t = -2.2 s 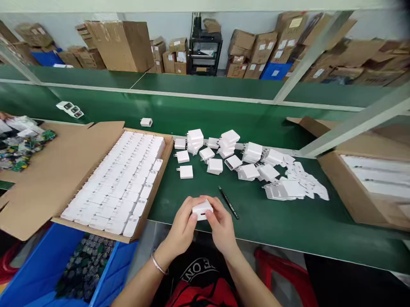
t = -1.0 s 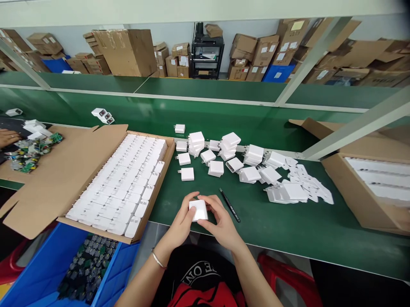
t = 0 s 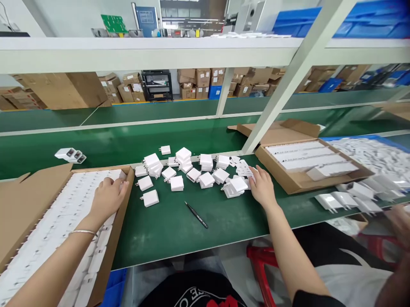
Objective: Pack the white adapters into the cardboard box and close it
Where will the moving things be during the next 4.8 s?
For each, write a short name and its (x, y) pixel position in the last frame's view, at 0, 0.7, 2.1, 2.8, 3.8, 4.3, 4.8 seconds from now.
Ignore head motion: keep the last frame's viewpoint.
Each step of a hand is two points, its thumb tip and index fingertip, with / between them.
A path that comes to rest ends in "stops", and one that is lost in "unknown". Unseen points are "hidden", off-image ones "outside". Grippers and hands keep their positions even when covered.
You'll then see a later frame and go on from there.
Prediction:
white power adapter: (122, 177) (121, 188) stops
white power adapter: (151, 198) (154, 197) (172, 243) (177, 239) (165, 233) (162, 232) (159, 231)
stack of white adapters: (70, 155) (70, 155) (70, 155) (70, 155) (70, 155) (193, 140) (211, 137)
pile of white faceplates: (249, 173) (252, 193) (252, 198) stops
left hand: (127, 183)/(123, 179) (153, 202)/(158, 191) (170, 245)/(180, 228) (173, 240)/(182, 227) (160, 237)/(167, 223) unknown
right hand: (252, 179)/(250, 170) (243, 195)/(243, 192) (179, 235)/(188, 233) (180, 231)/(175, 226) (177, 210)/(174, 199) (200, 148)/(198, 131) (215, 147)/(216, 137)

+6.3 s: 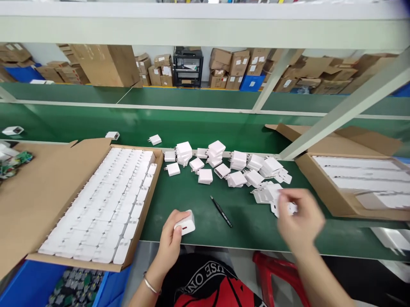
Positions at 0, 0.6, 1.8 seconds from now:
white power adapter: (185, 223) (187, 233) (156, 158)
left hand: (180, 224)/(190, 215) (176, 230)/(187, 215) (165, 159)/(156, 155)
right hand: (276, 196)/(275, 192) (190, 245)/(188, 217) (226, 222)/(222, 218)

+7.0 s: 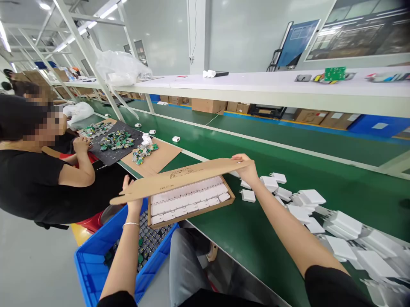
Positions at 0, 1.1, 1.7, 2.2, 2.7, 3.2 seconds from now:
left hand: (141, 181)/(135, 176) (146, 178)/(144, 174) (147, 179)/(146, 179) (147, 179)/(146, 178) (149, 185)/(148, 189) (147, 183)/(147, 186)
right hand: (229, 162)/(230, 157) (218, 155)/(221, 153) (212, 162)/(215, 163) stops

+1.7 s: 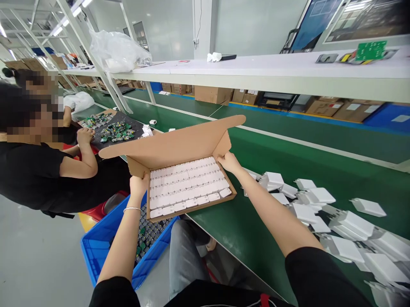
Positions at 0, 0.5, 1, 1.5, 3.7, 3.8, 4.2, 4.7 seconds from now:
flat cardboard box with lid: (189, 184) (189, 186) (189, 185) (189, 184) (190, 188) (191, 189) (189, 189) (188, 193)
left hand: (146, 172)/(145, 173) (147, 172)/(146, 171) (149, 179)/(148, 183) (147, 176)/(147, 179) unknown
right hand: (214, 156)/(217, 157) (214, 157)/(219, 160) (214, 159)/(218, 162) (215, 158)/(217, 159) (218, 168)/(213, 157) (219, 167)/(214, 158) (234, 154)/(221, 158) (232, 170)/(223, 175)

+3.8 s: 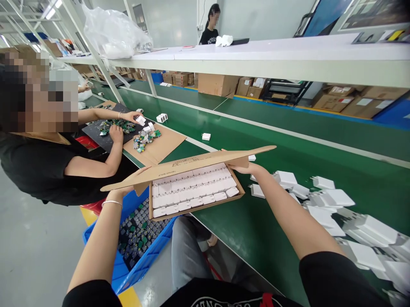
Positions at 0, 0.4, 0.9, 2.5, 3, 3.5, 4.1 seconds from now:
flat cardboard box with lid: (195, 187) (193, 187) (192, 192) (189, 195) (186, 195) (183, 194) (187, 194)
white power adapter: (206, 136) (206, 136) (206, 136) (206, 136) (369, 156) (344, 209) hidden
right hand: (226, 165)/(220, 154) (244, 151)/(229, 155) (241, 168)/(230, 173) (226, 160)/(229, 157) (277, 138)/(279, 137) (276, 215)/(271, 200) (277, 186)/(262, 173)

